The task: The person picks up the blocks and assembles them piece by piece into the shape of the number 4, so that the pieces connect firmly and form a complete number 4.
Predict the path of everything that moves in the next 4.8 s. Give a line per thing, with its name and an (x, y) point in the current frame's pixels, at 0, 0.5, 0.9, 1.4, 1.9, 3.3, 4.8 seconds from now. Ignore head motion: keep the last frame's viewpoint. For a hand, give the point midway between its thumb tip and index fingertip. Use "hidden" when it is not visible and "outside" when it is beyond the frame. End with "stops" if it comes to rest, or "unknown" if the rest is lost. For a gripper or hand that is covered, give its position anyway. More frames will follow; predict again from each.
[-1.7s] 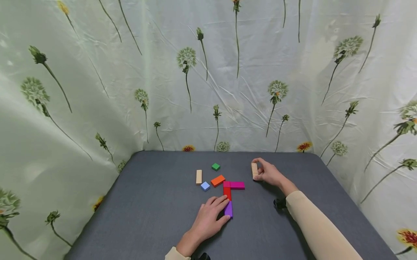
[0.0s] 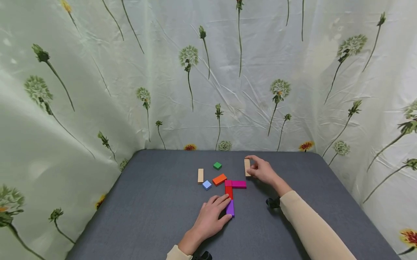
natural wood rectangular block: (248, 168) (242, 167) (237, 169) (232, 170) (228, 171) stops
right hand: (245, 165) (239, 165) (234, 167) (229, 168) (225, 169) (225, 172) (225, 173)

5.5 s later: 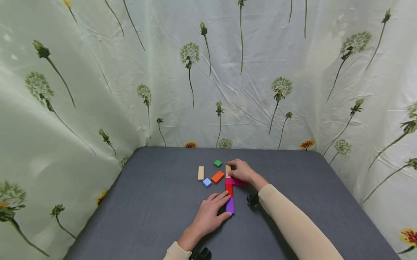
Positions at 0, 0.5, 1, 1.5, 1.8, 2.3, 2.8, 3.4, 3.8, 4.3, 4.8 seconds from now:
left hand: (230, 206) (226, 199) (218, 182) (218, 176) (220, 176) (219, 176) (217, 177) (213, 178) (211, 181) (216, 181) (218, 183)
right hand: (226, 168) (231, 166) (234, 175) (235, 186) (235, 188) (234, 189) stops

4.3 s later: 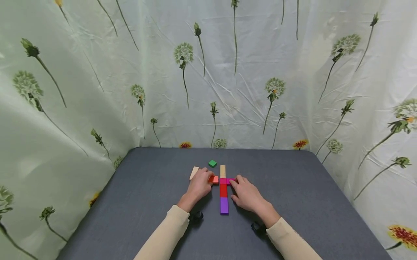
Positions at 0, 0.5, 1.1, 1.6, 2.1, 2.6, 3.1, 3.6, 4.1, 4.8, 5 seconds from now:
left hand: (211, 182) (212, 184) (212, 183) (212, 183) (212, 183) (212, 183) (213, 173) (210, 165) (212, 164) (211, 169) (211, 169)

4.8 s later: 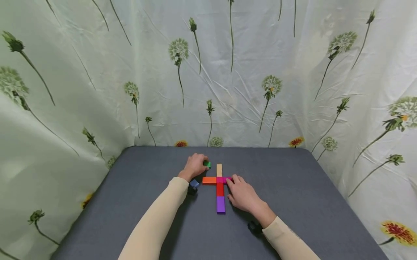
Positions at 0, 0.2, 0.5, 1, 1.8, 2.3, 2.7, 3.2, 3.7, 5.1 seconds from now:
green square block: (207, 165) (207, 164) (207, 165) (204, 168) (199, 176) (198, 178) stops
left hand: (207, 167) (207, 168) (207, 168) (205, 171) (200, 179) (199, 181) (198, 182) (199, 182) (199, 183) (199, 176)

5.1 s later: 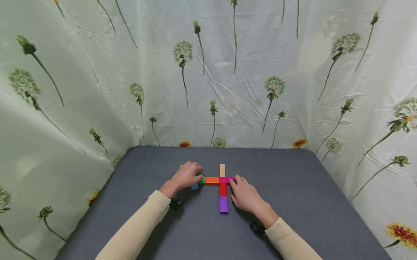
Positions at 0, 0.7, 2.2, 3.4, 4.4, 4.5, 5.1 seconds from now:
natural wood rectangular block: hidden (194, 172) (195, 171) (198, 171) (201, 169) stops
left hand: (202, 176) (192, 173) (194, 172) (197, 170) stops

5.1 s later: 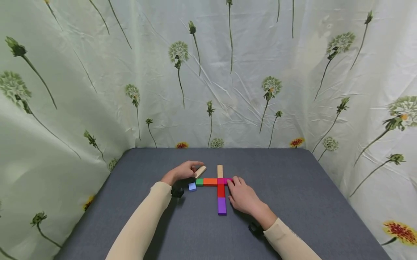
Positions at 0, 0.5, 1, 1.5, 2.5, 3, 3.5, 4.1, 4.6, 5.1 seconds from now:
left hand: (197, 171) (198, 171) (198, 171) (197, 171) (196, 178) (193, 183) (192, 187) (192, 189) (192, 188) (193, 183)

